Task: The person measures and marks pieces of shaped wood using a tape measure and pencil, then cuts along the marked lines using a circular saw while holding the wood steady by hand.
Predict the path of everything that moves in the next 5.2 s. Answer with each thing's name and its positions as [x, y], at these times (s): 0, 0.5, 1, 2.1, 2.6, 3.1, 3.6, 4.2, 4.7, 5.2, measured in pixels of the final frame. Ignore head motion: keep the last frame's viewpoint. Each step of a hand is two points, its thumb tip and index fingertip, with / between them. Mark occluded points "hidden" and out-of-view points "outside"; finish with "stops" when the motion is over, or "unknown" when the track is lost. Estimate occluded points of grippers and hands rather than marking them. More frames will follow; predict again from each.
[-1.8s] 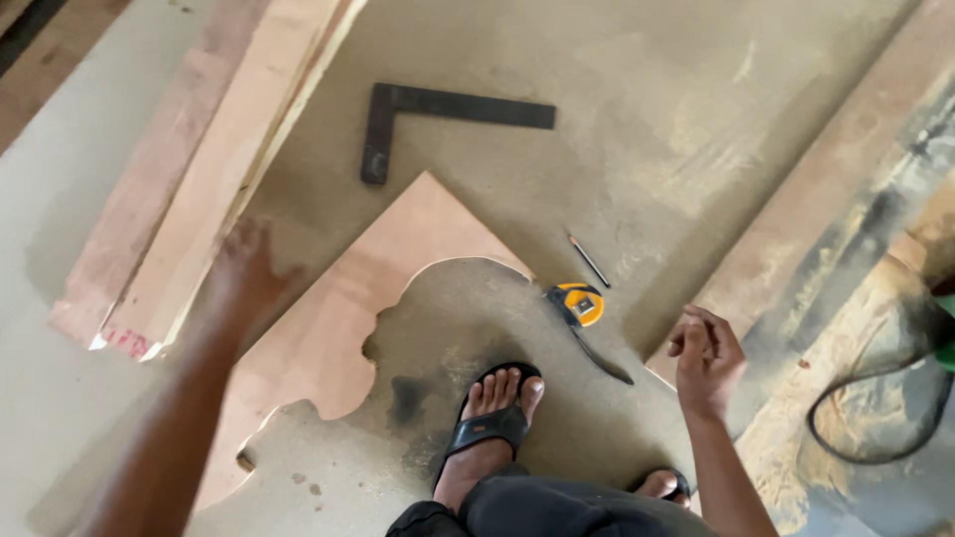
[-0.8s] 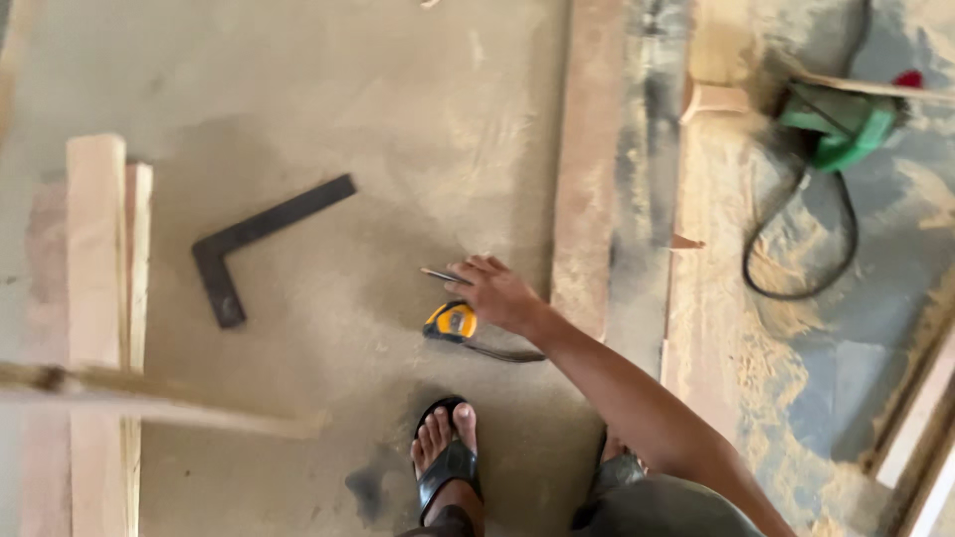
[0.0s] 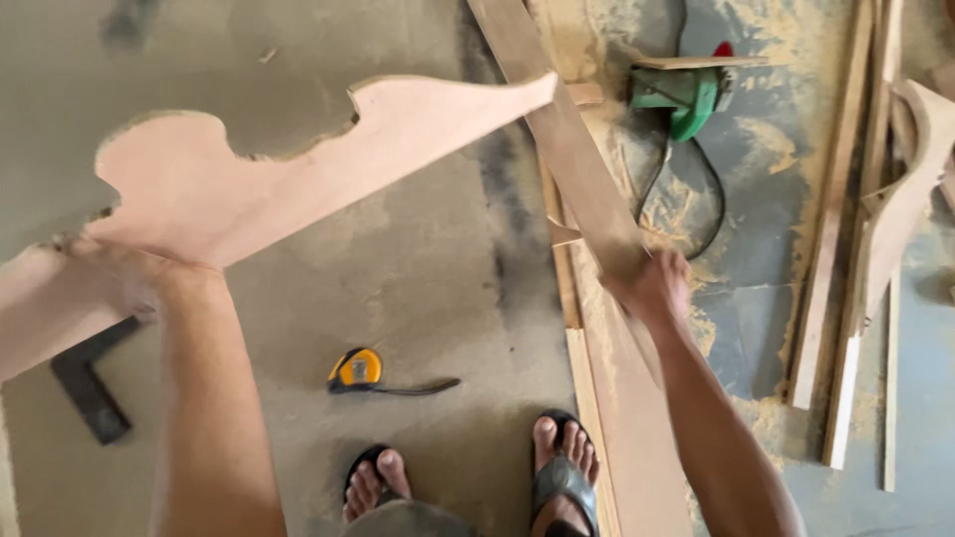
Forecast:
large scalloped plywood panel: [201, 201] [298, 206] [300, 154] [296, 83] [284, 118] [278, 75] stops
pencil: hidden hidden hidden hidden [577, 226] [530, 199] [464, 160] hidden hidden hidden
long flat wooden plank: [567, 149] [607, 218] [591, 202] stops
curved plywood offcut: [582, 94] [582, 94] [582, 94] [528, 177] [549, 171] [610, 59] outside [530, 20] [511, 24] [526, 36]
green circular saw: [682, 92] [682, 92] [682, 92] [682, 92] [682, 92] [682, 92] [682, 92] [674, 119] [669, 166] [752, 154]
left hand: [151, 216]/[180, 255] [202, 205]/[221, 235] [199, 156]/[215, 179] [352, 122]/[338, 125] [438, 151]/[413, 72] [648, 50]/[596, 46] [459, 44]/[446, 3] [520, 74]/[504, 58] [504, 74]/[474, 50] [527, 79]/[500, 43]
right hand: [602, 279]/[655, 250] [615, 394]/[667, 378] [654, 380]/[690, 378] [522, 213]/[531, 211] [561, 242]/[565, 261] [559, 197]/[558, 197] [588, 156]/[627, 145] [693, 125]/[689, 132] [694, 197]/[687, 186] [795, 121]/[788, 124]

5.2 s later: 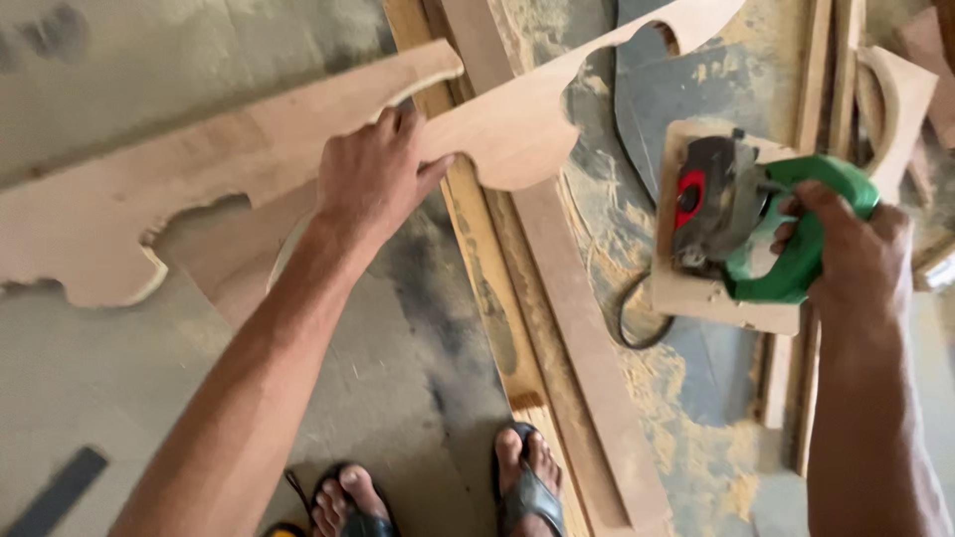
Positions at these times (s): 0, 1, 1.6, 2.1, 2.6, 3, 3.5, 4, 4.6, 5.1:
curved plywood offcut: [433, 137] [472, 145] [485, 157] [498, 175] [514, 183] [512, 211] [447, 181] [468, 172] [476, 174] [460, 145]
green circular saw: [754, 224] [685, 250] [681, 234] [678, 230] [664, 207] [656, 191] [644, 216] [661, 243] [671, 240] [661, 239]
left hand: [451, 162]/[406, 120] [494, 172]/[445, 148] [502, 188]/[452, 165] [524, 201]/[483, 171] [528, 206]/[491, 173] [522, 229]/[484, 212] [477, 196]/[452, 194] [485, 159]/[472, 134] [496, 135]/[487, 151] [455, 108]/[470, 124]
right hand: [811, 192]/[799, 188] [742, 260]/[729, 268] [742, 243]/[730, 251] [728, 239]/[717, 252] [721, 204]/[710, 212] [717, 184]/[703, 190] [724, 213]/[704, 214] [706, 275]/[696, 267] [677, 310]/[642, 300] [532, 211]/[561, 211]

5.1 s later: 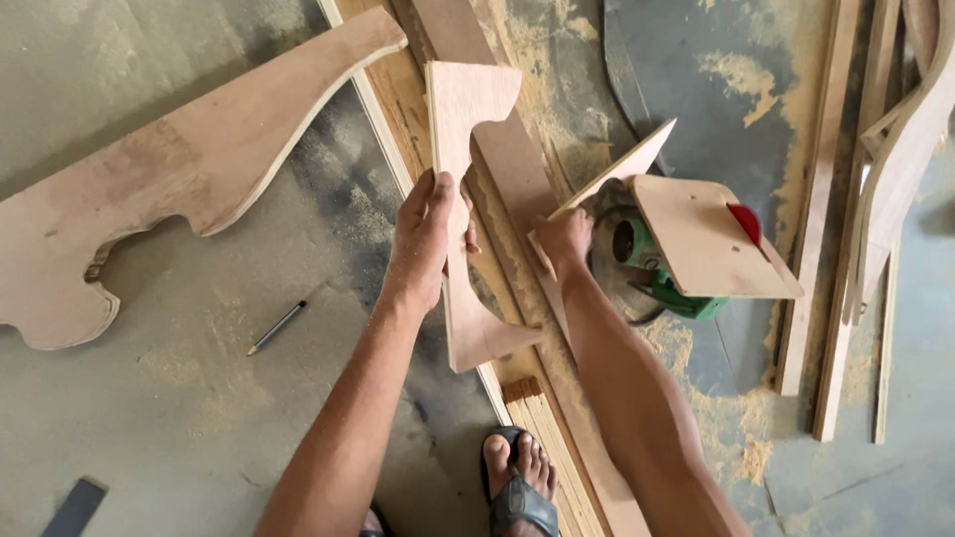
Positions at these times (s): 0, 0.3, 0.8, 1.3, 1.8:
pencil: [278, 328] [278, 328] [278, 328] [278, 328] [254, 367]
curved plywood offcut: [454, 216] [455, 204] [806, 126] hidden hidden
pointed plywood scrap: [600, 186] [522, 154] [792, 74] hidden hidden
left hand: [446, 175]/[464, 184] [450, 168]/[464, 160] [537, 202]/[499, 143] [546, 255]/[587, 248] [115, 361]/[130, 336]
right hand: [538, 219]/[570, 214] [536, 255]/[529, 232] [778, 120]/[844, 79] [550, 297]/[554, 248] [277, 366]/[235, 360]

